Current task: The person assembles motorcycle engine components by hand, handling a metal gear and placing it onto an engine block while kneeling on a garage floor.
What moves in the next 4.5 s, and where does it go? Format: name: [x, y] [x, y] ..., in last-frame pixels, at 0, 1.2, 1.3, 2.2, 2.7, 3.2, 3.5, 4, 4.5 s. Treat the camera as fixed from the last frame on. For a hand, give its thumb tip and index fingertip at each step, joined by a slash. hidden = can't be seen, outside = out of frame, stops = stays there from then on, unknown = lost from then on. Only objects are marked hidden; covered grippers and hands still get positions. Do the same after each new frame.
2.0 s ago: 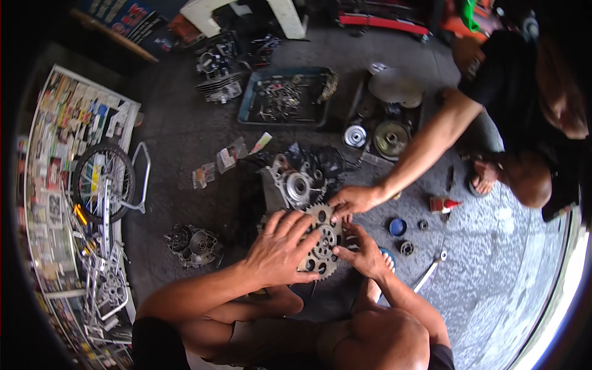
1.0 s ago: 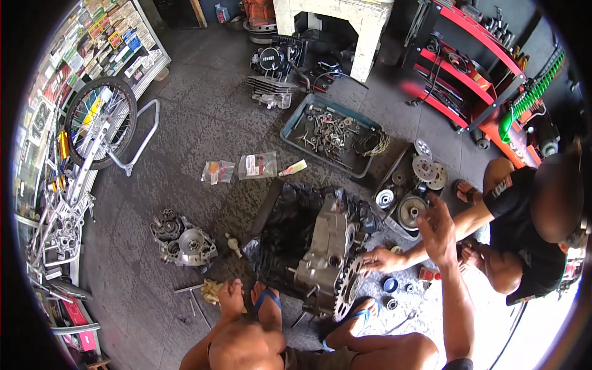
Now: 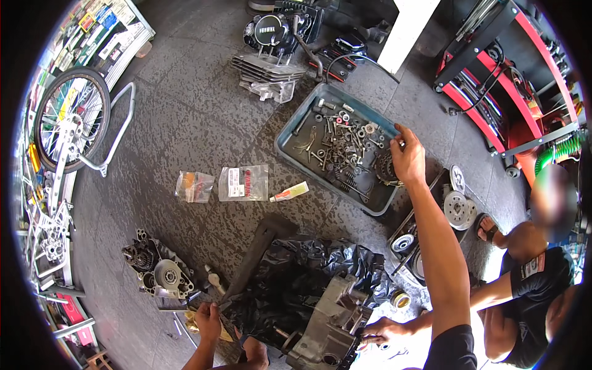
left hand: [213, 304]/[216, 311] [216, 307]/[217, 313] [215, 307]/[217, 312] [215, 308]/[216, 313] [215, 308]/[217, 314] [215, 307]/[217, 314] [214, 309]/[216, 315] [210, 316]/[213, 322] [210, 314]/[214, 320]
right hand: [395, 142]/[398, 127] [366, 168]/[364, 157] [362, 169]/[360, 155] [355, 181]/[354, 163] [356, 183]/[355, 161] [358, 181]/[356, 161] [361, 160]/[359, 152] [362, 132]/[361, 119] [355, 140]/[357, 131]

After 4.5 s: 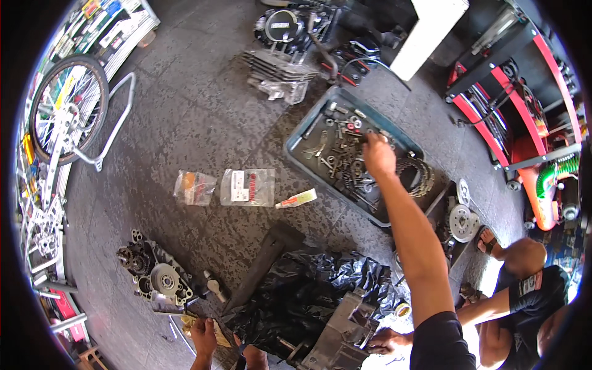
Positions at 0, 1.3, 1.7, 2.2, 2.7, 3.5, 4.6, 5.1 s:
small metal washer: hidden [378, 147] [401, 217] outside [347, 367] [344, 366] [347, 368] hidden
left hand: [208, 320]/[212, 327] [212, 320]/[213, 327] [213, 320]/[215, 327] [222, 315]/[222, 321] [235, 317]/[235, 323] [231, 313]/[232, 316] [230, 314]/[226, 313] [231, 317]/[230, 320]
right hand: [361, 147]/[364, 138] [384, 145]/[377, 143] [411, 225]/[407, 217] outside outside/[355, 363] outside/[352, 363] outside/[353, 364] outside/[360, 365]

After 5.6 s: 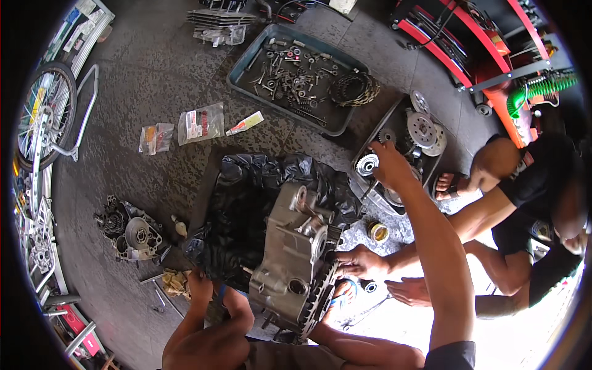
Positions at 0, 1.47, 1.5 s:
small shiny silver gear: [367, 165] [370, 147] [373, 148]
right hand: [378, 168]/[375, 147] [372, 148]/[372, 150] [374, 150]/[375, 150]

